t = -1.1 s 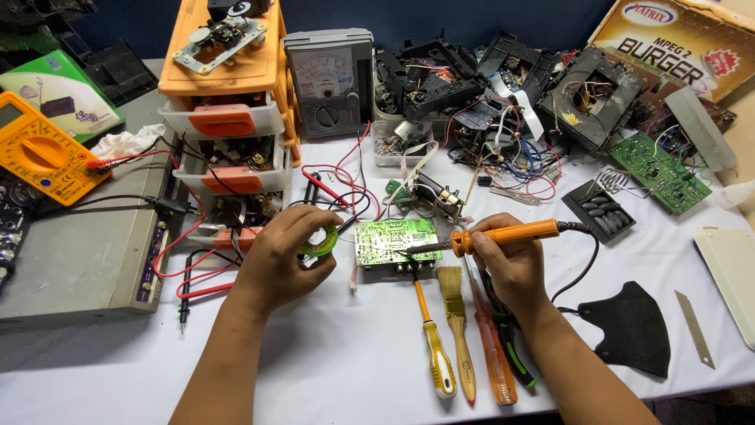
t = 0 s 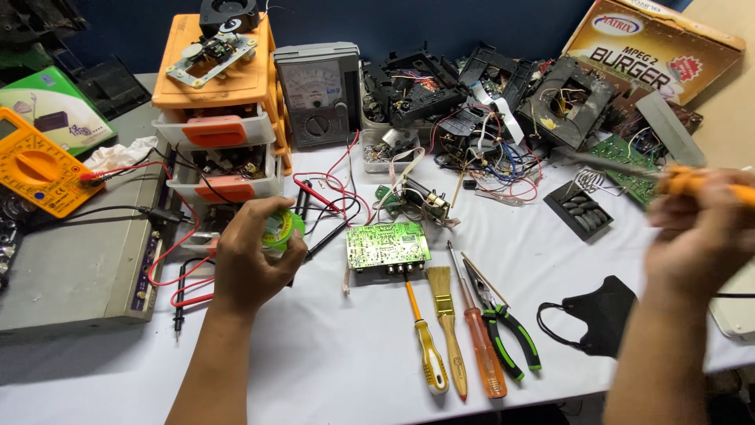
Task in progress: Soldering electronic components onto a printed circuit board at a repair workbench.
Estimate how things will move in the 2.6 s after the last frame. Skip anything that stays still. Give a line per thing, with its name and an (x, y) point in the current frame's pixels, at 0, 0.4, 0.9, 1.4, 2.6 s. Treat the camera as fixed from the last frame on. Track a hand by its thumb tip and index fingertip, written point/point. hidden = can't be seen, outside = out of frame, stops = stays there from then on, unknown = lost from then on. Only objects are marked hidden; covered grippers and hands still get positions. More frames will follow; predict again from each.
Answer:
orange soldering iron: (696, 183) (731, 182) (669, 188) (661, 196) (666, 196)
green solder wire spool: (281, 230) (260, 220) (278, 218) (291, 252) (312, 287)
left hand: (290, 230)/(289, 205) (267, 221)/(258, 195) (295, 220)/(280, 195) (313, 256)/(296, 238) (318, 229)/(306, 238)
right hand: (710, 179)/(695, 183) (744, 173)/(730, 185) (663, 178)/(664, 181) (651, 203)/(670, 197) (515, 265)/(503, 224)

